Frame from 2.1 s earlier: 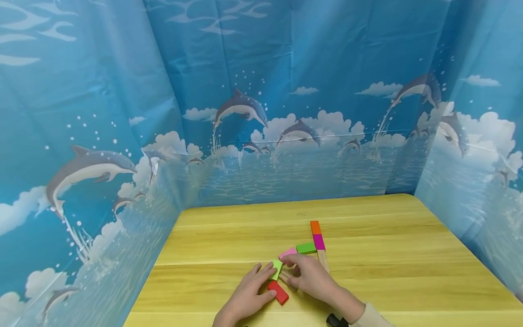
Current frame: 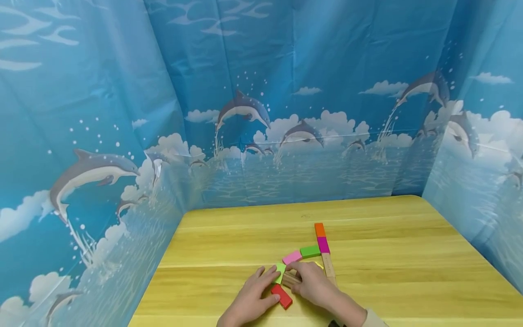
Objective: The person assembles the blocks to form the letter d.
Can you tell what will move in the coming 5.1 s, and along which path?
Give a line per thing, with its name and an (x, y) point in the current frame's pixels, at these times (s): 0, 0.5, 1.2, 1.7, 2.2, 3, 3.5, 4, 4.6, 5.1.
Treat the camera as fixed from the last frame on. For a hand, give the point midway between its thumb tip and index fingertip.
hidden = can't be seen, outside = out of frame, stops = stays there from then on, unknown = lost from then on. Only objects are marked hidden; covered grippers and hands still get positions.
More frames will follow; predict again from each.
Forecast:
striped natural wood block: (292, 281) (294, 275) (299, 274) (305, 290) (306, 298) (303, 304) (303, 308) stops
right hand: (296, 280) (296, 273) (301, 272) (307, 288) (308, 299) (308, 308) (307, 308) (308, 309) (307, 309) (304, 299)

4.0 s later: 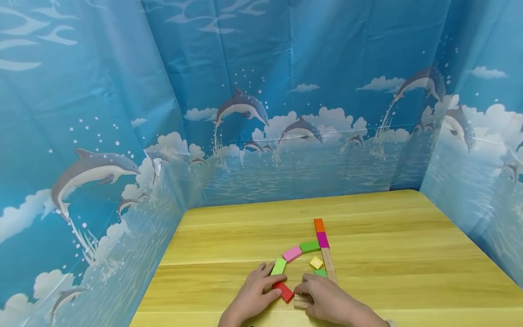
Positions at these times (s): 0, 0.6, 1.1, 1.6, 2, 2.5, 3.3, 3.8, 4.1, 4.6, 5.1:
small yellow square block: (316, 263) (316, 263) (316, 263) (315, 262) (314, 262) (313, 262) (311, 266) (309, 263) (308, 262) (306, 266) (313, 283)
right hand: (308, 302) (306, 303) (303, 293) (309, 272) (312, 261) (316, 259) (314, 267) (311, 262) (309, 263) (306, 269) (313, 286)

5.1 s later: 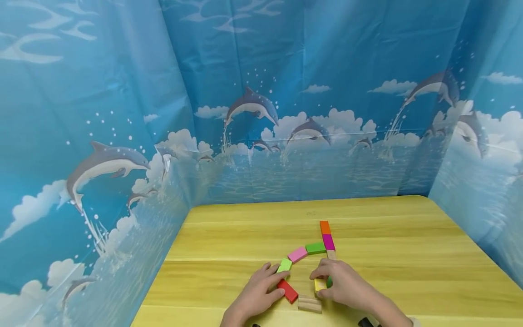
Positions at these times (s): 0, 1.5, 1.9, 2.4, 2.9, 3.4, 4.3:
small yellow square block: (320, 284) (328, 301) (327, 302) stops
right hand: (319, 288) (329, 304) (328, 305) (326, 306) (325, 304) (324, 293) (330, 278)

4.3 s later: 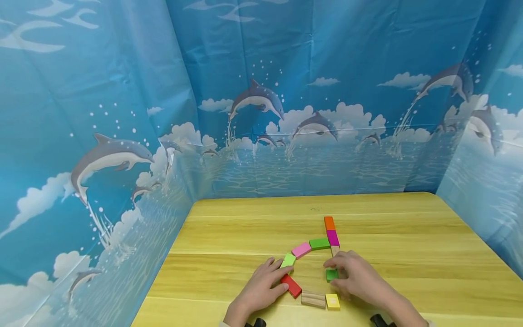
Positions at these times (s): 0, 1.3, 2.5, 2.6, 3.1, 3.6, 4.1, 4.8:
small green square block: (332, 274) (331, 278) (332, 275) (333, 276) (340, 280) (342, 289) (345, 297) (348, 304)
right hand: (334, 275) (333, 279) (335, 276) (335, 276) (341, 280) (344, 289) (346, 298) (348, 307)

